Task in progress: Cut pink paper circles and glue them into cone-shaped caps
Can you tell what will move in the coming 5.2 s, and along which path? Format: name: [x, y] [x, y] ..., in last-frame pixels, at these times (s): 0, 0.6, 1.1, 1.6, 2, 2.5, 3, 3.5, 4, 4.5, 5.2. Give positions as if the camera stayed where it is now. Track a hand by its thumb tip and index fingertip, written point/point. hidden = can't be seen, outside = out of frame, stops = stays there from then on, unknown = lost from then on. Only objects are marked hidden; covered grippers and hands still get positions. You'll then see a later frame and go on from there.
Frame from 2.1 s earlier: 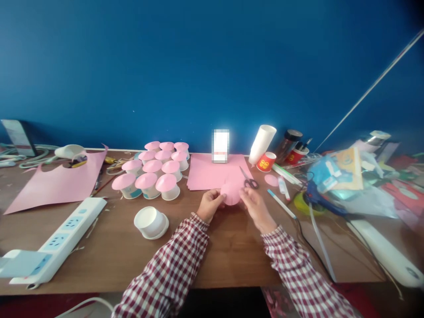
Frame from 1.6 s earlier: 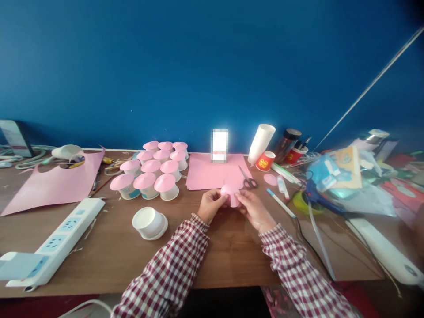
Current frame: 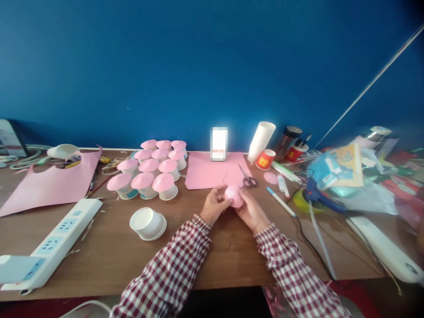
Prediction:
slit pink paper circle: [233, 195] [230, 191] [229, 189] [229, 189] [228, 192] [228, 207] stops
white glue stick: [281, 183] [281, 183] [281, 183] [281, 183] [281, 183] [281, 183] [281, 183] [269, 176] [230, 195] [222, 206] [241, 198]
left hand: [235, 199]/[228, 187] [229, 193]/[225, 185] [229, 194]/[220, 183] [226, 190]/[220, 184] [225, 191]/[222, 185] [227, 200]/[226, 194] [225, 197]/[222, 194] [223, 191]/[221, 186] [226, 187]/[231, 181] [211, 178]/[218, 177] [222, 186]/[235, 183]
right hand: [241, 188]/[236, 186] [234, 194]/[234, 188] [235, 192]/[234, 188] [234, 194]/[234, 188] [237, 194]/[237, 193] [252, 197]/[251, 191] [280, 176]/[284, 177] [268, 177]/[266, 176] [232, 190]/[229, 200] [226, 202]/[217, 196] [231, 197]/[235, 200]

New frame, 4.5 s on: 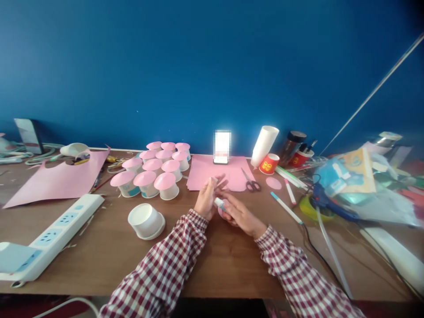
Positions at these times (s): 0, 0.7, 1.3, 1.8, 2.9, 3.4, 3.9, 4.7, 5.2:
white glue stick: [222, 205] [242, 198] [240, 191] [251, 185] [268, 187] [259, 190] [234, 195] [224, 190] [223, 191]
left hand: [212, 176]/[219, 176] [223, 186]/[237, 183] [238, 197]/[234, 197] [223, 187]/[229, 187] [216, 183]/[217, 180] [230, 192]/[228, 184] [232, 193]/[234, 194] [225, 186]/[228, 187] [226, 187]/[229, 189]
right hand: [226, 201]/[217, 196] [232, 197]/[236, 200] [241, 189]/[233, 186] [244, 187]/[240, 187] [264, 185]/[263, 182] [267, 178]/[257, 175] unknown

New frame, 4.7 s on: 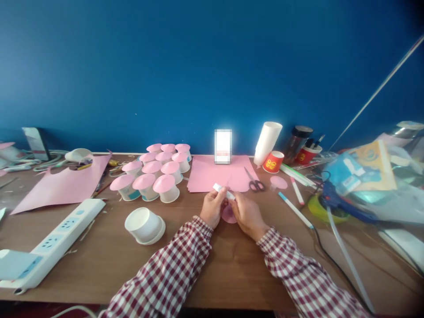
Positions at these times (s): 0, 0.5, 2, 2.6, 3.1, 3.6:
left hand: [226, 187]/[229, 188] [227, 189]/[231, 190] [227, 191]/[231, 193] [224, 188]/[229, 195] stops
right hand: [231, 200]/[229, 198] [232, 199]/[228, 204] [233, 197]/[232, 209] [228, 202]/[228, 199] [227, 204]/[233, 208] [228, 204]/[234, 207]

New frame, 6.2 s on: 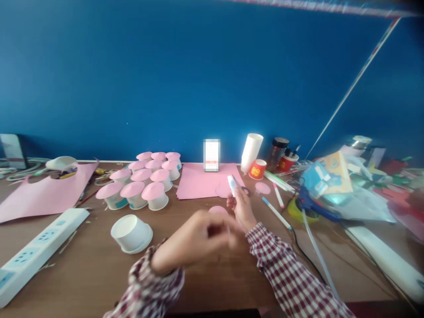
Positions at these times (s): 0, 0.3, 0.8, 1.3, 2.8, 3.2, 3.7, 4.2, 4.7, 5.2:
white glue stick: [233, 186] [229, 189] [227, 191] [226, 209] [224, 215] stops
right hand: [235, 188]/[231, 193] [232, 190]/[228, 194] [230, 193]/[226, 193] [228, 208]/[225, 207] [225, 216]/[222, 213] [224, 217]/[223, 215] [226, 212]/[224, 213] [224, 214]/[223, 213] [224, 212]/[222, 211] [224, 214]/[222, 215]

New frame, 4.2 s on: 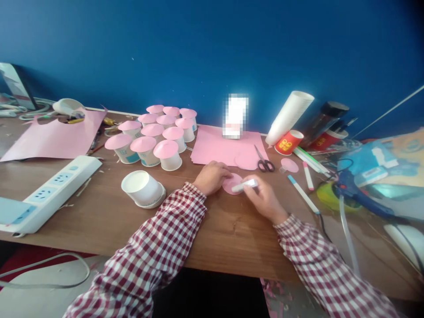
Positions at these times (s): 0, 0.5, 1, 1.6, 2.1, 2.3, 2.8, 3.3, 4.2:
white glue stick: [244, 185] [243, 185] [243, 187] [250, 185] [278, 168] [282, 168] [274, 178] [285, 181] [285, 181]
right hand: [246, 185]/[243, 184] [247, 183]/[243, 182] [246, 185]/[243, 186] [251, 181]/[248, 184] [276, 171]/[279, 165] [279, 171]/[282, 167] [274, 178]/[271, 175] [243, 184]/[244, 176] [247, 185]/[246, 180]

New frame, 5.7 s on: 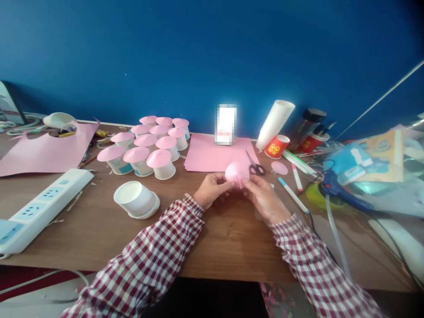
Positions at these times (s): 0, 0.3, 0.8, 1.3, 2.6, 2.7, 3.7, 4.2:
left hand: [237, 183]/[236, 183] [239, 184]/[238, 183] [239, 184]/[239, 181] [241, 185]/[234, 170] [231, 175]/[231, 166] [231, 175]/[230, 165] [242, 186]/[236, 167] [233, 177]/[228, 167]
right hand: [244, 179]/[240, 180] [243, 179]/[243, 182] [242, 179]/[243, 182] [242, 177]/[245, 180] [239, 183]/[242, 174] [238, 183]/[241, 174] [242, 179]/[246, 172] [246, 177]/[245, 172]

